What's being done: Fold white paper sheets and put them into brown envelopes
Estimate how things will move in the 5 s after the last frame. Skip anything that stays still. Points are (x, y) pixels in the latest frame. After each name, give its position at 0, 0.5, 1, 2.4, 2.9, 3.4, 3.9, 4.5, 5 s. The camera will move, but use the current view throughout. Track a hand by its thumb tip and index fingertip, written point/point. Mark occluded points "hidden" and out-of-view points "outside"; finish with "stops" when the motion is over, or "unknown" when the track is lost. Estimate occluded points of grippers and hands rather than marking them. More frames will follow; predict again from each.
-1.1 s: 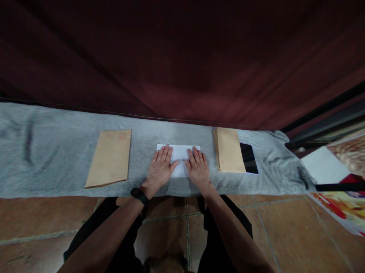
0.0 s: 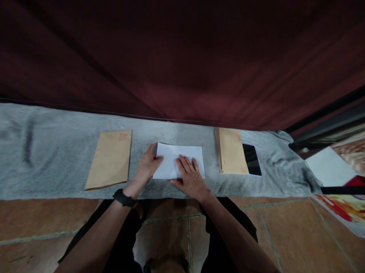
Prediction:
white paper sheet: (179, 162) (195, 144) (178, 160) (179, 164) stops
left hand: (164, 157)/(159, 146) (168, 149)/(171, 146) (167, 160)/(165, 152) (189, 165)/(184, 152) (182, 162)/(176, 149) (174, 162)/(172, 149) (173, 163)/(173, 150) (171, 161)/(168, 149) (170, 158)/(164, 145)
right hand: (170, 182)/(175, 161) (206, 153)/(195, 146) (203, 158)/(204, 154) (185, 167)/(183, 154) (186, 164)/(190, 152) (184, 162)/(188, 150) (178, 163)/(178, 152) (187, 162)/(190, 151) (193, 163)/(197, 152)

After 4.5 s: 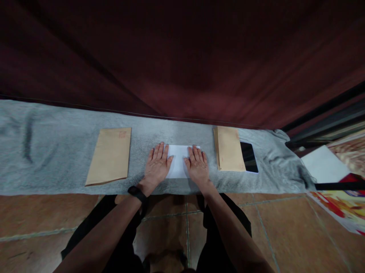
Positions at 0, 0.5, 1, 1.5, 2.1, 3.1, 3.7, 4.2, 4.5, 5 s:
left hand: (171, 158)/(167, 146) (170, 155)/(164, 143) (186, 169)/(186, 156) (183, 169)/(184, 156) (176, 165)/(176, 153) (182, 163)/(183, 151) (176, 161)/(173, 148) (165, 158)/(161, 146) (165, 158)/(161, 146) (165, 152)/(159, 142)
right hand: (186, 159)/(189, 148) (192, 160)/(196, 149) (194, 160)/(198, 149) (195, 159)/(197, 149) (184, 164)/(186, 152) (185, 158)/(185, 149) (188, 159)/(191, 149) (198, 160)/(202, 151) (199, 162)/(203, 157) (198, 159)/(198, 163)

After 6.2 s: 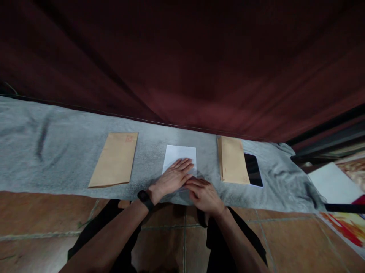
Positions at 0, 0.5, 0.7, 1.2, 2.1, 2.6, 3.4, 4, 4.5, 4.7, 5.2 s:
white paper sheet: (180, 168) (180, 167) (180, 168) (179, 168) (181, 168) (181, 168) (181, 165) (181, 165) (181, 164) (182, 161) (183, 157)
left hand: (191, 175)/(195, 167) (190, 170)/(194, 159) (184, 166)/(187, 155) (159, 176)/(172, 165) (172, 202)/(183, 177) (185, 195)/(191, 179) (170, 188)/(182, 177) (161, 178)/(171, 178) (163, 178)/(174, 175) (168, 175)/(173, 171) (168, 162)/(168, 152)
right hand: (190, 193)/(182, 190) (192, 174)/(191, 162) (192, 176)/(192, 164) (202, 187)/(192, 176) (200, 190)/(191, 177) (202, 191)/(191, 177) (199, 184)/(188, 177) (197, 185)/(188, 181) (200, 181)/(191, 175) (198, 177)/(192, 175) (197, 164)/(196, 163)

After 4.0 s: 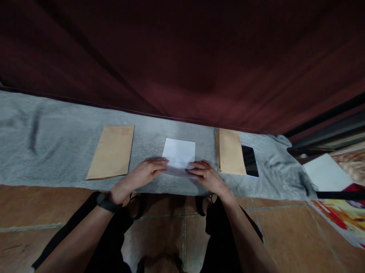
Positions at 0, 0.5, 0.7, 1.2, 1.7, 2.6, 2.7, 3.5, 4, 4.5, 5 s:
white paper sheet: (179, 157) (179, 156) (179, 153) (181, 150) (179, 152) stops
left hand: (159, 170)/(169, 170) (161, 171)/(172, 167) (165, 167)/(171, 163) (166, 154)/(165, 145) (166, 155)/(166, 145) (165, 157)/(166, 149) (170, 155)/(171, 148) (184, 159)/(181, 148) (177, 158)/(174, 147) (173, 156)/(169, 144) (181, 160)/(184, 148)
right hand: (194, 176)/(186, 172) (197, 172)/(188, 167) (195, 169)/(190, 167) (195, 157)/(194, 156) (195, 156)/(194, 151) (174, 160)/(176, 150) (174, 161)/(176, 150) (182, 161)/(183, 149) (186, 159)/(190, 148) (193, 156)/(196, 146) (179, 155)/(181, 146)

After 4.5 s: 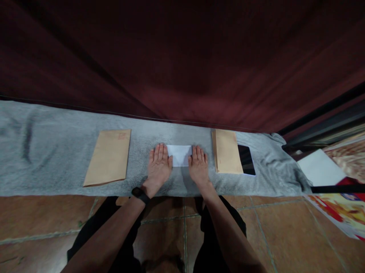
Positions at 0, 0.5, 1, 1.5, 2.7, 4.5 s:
left hand: (171, 158)/(166, 147) (179, 162)/(181, 150) (175, 159)/(173, 148) (171, 158)/(168, 147) (168, 158)/(165, 146) (168, 155)/(163, 141)
right hand: (190, 157)/(193, 147) (177, 157)/(178, 148) (182, 158)/(186, 148) (187, 158)/(192, 148) (185, 160)/(190, 149) (178, 167)/(179, 154)

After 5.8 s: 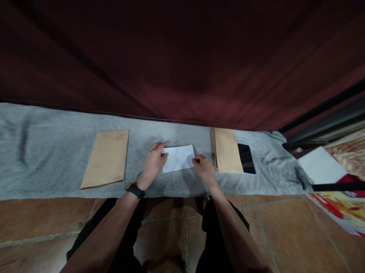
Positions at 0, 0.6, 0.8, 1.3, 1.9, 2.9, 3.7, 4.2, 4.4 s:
left hand: (166, 153)/(168, 143) (183, 165)/(184, 154) (180, 167)/(183, 155) (175, 165)/(175, 153) (172, 161)/(167, 148) (178, 166)/(177, 154) (174, 163)/(178, 149) (173, 161)/(169, 149) (172, 161)/(167, 149)
right hand: (194, 160)/(193, 161) (188, 158)/(189, 152) (175, 163)/(176, 151) (179, 163)/(180, 151) (188, 158)/(193, 149) (188, 162)/(189, 153) (173, 158)/(175, 149) (184, 159)/(188, 148) (187, 159)/(191, 148)

